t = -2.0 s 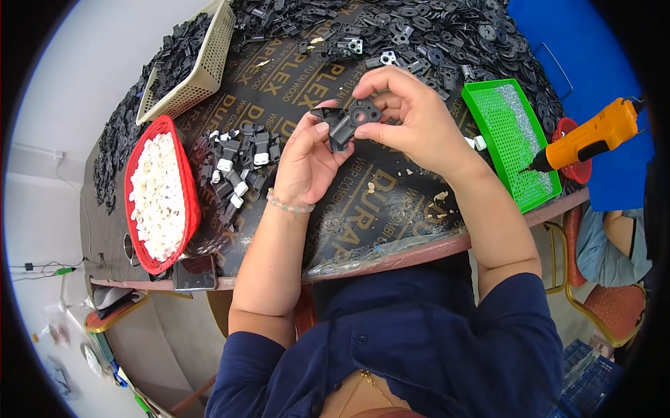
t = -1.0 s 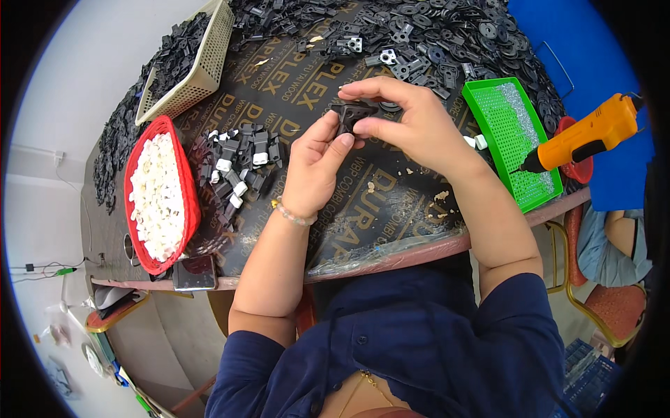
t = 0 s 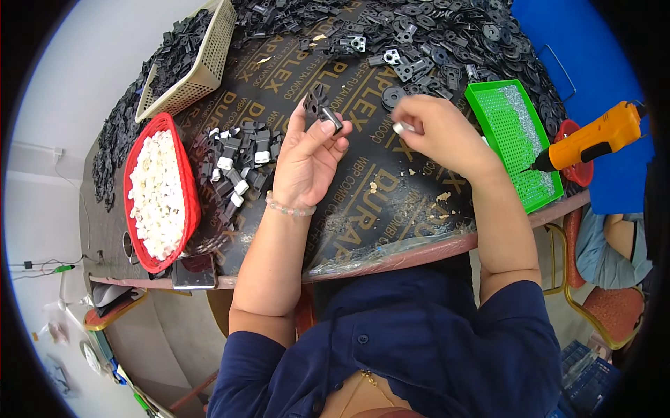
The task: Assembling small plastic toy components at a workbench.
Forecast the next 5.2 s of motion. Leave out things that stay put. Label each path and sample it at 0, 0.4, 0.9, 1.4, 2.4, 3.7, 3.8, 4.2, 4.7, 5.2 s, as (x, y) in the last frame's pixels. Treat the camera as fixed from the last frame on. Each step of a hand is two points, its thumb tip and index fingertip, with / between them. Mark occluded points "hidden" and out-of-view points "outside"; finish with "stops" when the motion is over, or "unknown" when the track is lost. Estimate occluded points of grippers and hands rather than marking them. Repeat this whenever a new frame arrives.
black plastic bracket half: (321, 109) (326, 120) (323, 124) (302, 84) hidden hidden hidden hidden hidden hidden
black plastic bracket half: (321, 108) (326, 120) (323, 124) (302, 84) hidden hidden hidden hidden hidden hidden
white plastic cap: (399, 127) (368, 116) (360, 127) (309, 111) hidden hidden hidden hidden hidden hidden
black plastic bracket half: hidden hidden hidden hidden hidden (344, 123) (352, 129) (351, 133) (356, 138) (369, 138)
black plastic bracket half: hidden hidden hidden hidden hidden (365, 123) (367, 108) (359, 131) (361, 140) (372, 136)
left hand: (330, 124)/(320, 106) (343, 130)/(321, 98) (348, 127)/(311, 101) (270, 112)/(307, 86) (292, 116)/(313, 109) (344, 119)/(348, 100) (342, 119)/(348, 105) (342, 128)/(352, 120) (343, 132)/(350, 118) (367, 155)/(363, 147)
right hand: (409, 137)/(404, 127) (372, 120)/(370, 103) (360, 133)/(357, 118) (298, 133)/(297, 75) (363, 68)/(356, 53) (359, 125)/(344, 107) (375, 111)/(363, 92) (377, 149)/(366, 121) (362, 161)/(355, 113) (378, 141)/(380, 134)

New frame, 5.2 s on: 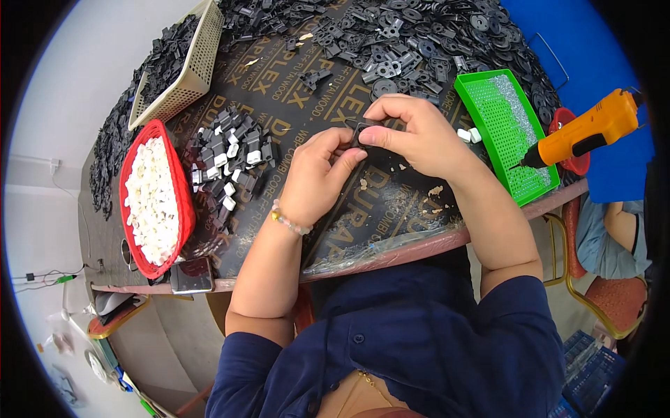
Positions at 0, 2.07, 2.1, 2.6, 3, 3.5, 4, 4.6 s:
black plastic bracket half: (357, 135) (341, 120) (339, 106) hidden hidden hidden hidden hidden
black plastic bracket half: (360, 133) (341, 120) (339, 106) hidden hidden hidden hidden hidden
white plastic cap: hidden (351, 153) (347, 137) hidden hidden hidden hidden hidden
left hand: (356, 153)/(352, 145) (335, 138)/(364, 134) (330, 132)/(366, 136) (398, 190)/(402, 159) (411, 187)/(415, 152) (404, 186)/(413, 162) (395, 176)/(399, 152) (374, 151)/(369, 135)
right hand: (366, 137)/(368, 130) (344, 170)/(322, 98) (339, 162)/(318, 93) (236, 188)/(233, 171) (275, 200)/(269, 199) (167, 239)/(147, 221) (183, 240)/(176, 237) (330, 117)/(315, 101)

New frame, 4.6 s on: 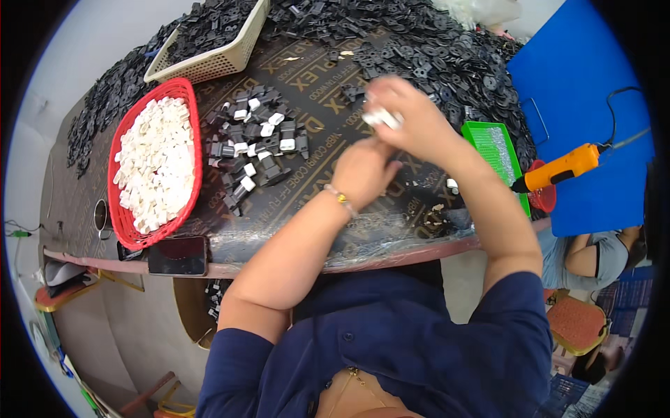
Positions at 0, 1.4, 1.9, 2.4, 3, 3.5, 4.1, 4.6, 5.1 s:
handful of white plastic caps: (382, 119) (465, 157) stops
black plastic bracket half: hidden (372, 126) (384, 132) (394, 129) (376, 108) (361, 114) (374, 115) (250, 113) hidden
black plastic bracket half: hidden (405, 95) (396, 135) (399, 128) (376, 108) (361, 114) (374, 115) (250, 113) hidden
white plastic cap: hidden hidden hidden hidden hidden (394, 136) (393, 137) (249, 138) hidden
left hand: (396, 165)/(395, 152) (367, 125)/(372, 119) (384, 129)/(388, 117) (393, 141)/(394, 123) (374, 123)/(378, 122) (369, 123)/(355, 109) (388, 131)/(369, 98) (328, 115)/(354, 115) (340, 122)/(356, 120)
right hand: (380, 127)/(372, 110) (408, 98)/(415, 86) (401, 145)/(400, 114) (403, 137)/(406, 111) (398, 144)/(406, 141) (391, 141)/(389, 130) (389, 142)/(393, 112) (252, 158)/(253, 105) (357, 45)/(361, 37)

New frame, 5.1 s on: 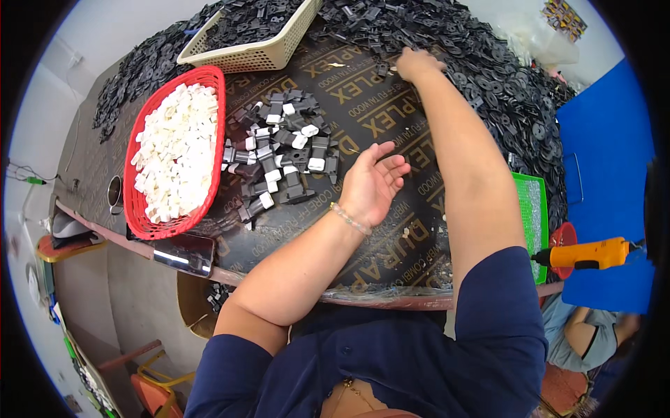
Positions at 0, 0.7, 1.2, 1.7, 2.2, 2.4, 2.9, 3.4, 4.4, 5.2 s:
black plastic bracket half: hidden (412, 165) (391, 150) (407, 153) (425, 158) (430, 160) (409, 140) (396, 150) (401, 152) hidden
black plastic bracket half: hidden hidden (426, 181) (426, 158) (429, 159) (432, 160) (409, 140) (396, 150) (401, 152) hidden
white plastic cap: hidden hidden hidden hidden hidden hidden hidden (449, 163) (431, 166) hidden
left hand: (374, 146)/(392, 147) (409, 154)/(418, 145) (388, 149)/(390, 121) (404, 154)/(408, 134) (420, 165)/(427, 150) (419, 173)/(425, 160) (405, 157)/(406, 150) (403, 160)/(396, 136) (420, 165)/(400, 132) (356, 141)/(382, 147)
right hand: (406, 60)/(411, 51) (412, 174)/(398, 142) (430, 187)/(436, 175) (423, 184)/(442, 171) (422, 182)/(438, 143) (440, 171)/(440, 148) (447, 191)/(451, 177) (444, 166)/(439, 154) (430, 175)/(428, 148) (309, 57)/(318, 29)

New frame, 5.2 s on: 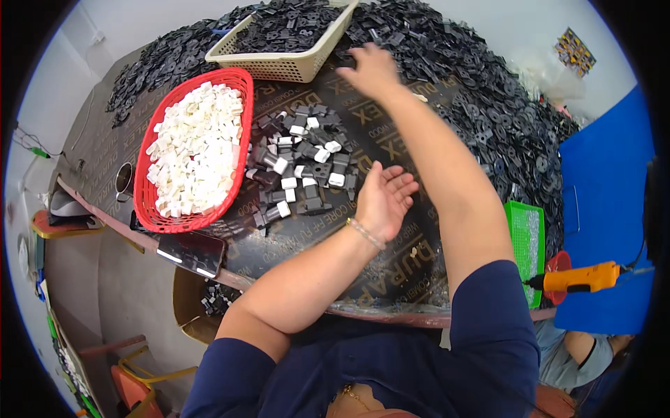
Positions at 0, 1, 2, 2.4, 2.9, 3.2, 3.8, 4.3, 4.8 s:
black plastic bracket half: hidden hidden (386, 177) (387, 180) (414, 179) (420, 179) (431, 183) (440, 185) (434, 169)
black plastic bracket half: hidden hidden (436, 170) (442, 179) (428, 195) (441, 183) (439, 187) (444, 185) (434, 169)
left hand: (375, 162)/(399, 170) (411, 168)/(416, 158) (391, 186)/(394, 157) (378, 185)/(383, 172) (412, 184)/(422, 161) (418, 174)/(423, 162) (425, 182)/(431, 170) (437, 204)/(444, 185) (428, 187)/(430, 183)
right hand: (339, 75)/(349, 49) (441, 176)/(435, 156) (431, 188)/(435, 157) (445, 190)/(446, 164) (431, 204)/(430, 172) (443, 193)/(447, 163) (442, 199)/(450, 173) (455, 193)/(457, 171) (456, 198)/(461, 192)

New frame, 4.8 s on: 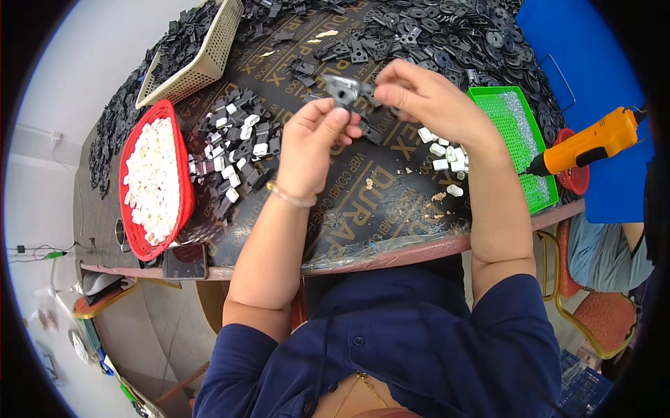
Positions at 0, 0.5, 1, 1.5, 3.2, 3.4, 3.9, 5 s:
black plastic bracket half: (342, 91) (318, 88) (315, 97) (326, 95) hidden hidden hidden hidden
black plastic bracket half: (342, 91) (318, 88) (315, 97) (326, 95) hidden hidden hidden hidden
white plastic cap: hidden (376, 104) (349, 112) (352, 109) hidden hidden hidden hidden
black plastic bracket half: hidden hidden hidden hidden (299, 101) (311, 96) (332, 99) (353, 94)
black plastic bracket half: hidden hidden hidden hidden (370, 93) (372, 86) (350, 125) (362, 94)
left hand: (342, 111)/(348, 106) (324, 103)/(315, 87) (335, 106)/(308, 77) (331, 105)/(317, 77) (285, 96)/(291, 88) (301, 96)/(302, 84) (333, 105)/(335, 88) (346, 111)/(353, 93)
right hand: (379, 108)/(388, 99) (367, 106)/(371, 98) (349, 104)/(346, 98) (343, 122)/(342, 68) (380, 98)/(371, 82) (373, 88)/(370, 78) (373, 119)/(339, 100) (370, 109)/(367, 78)

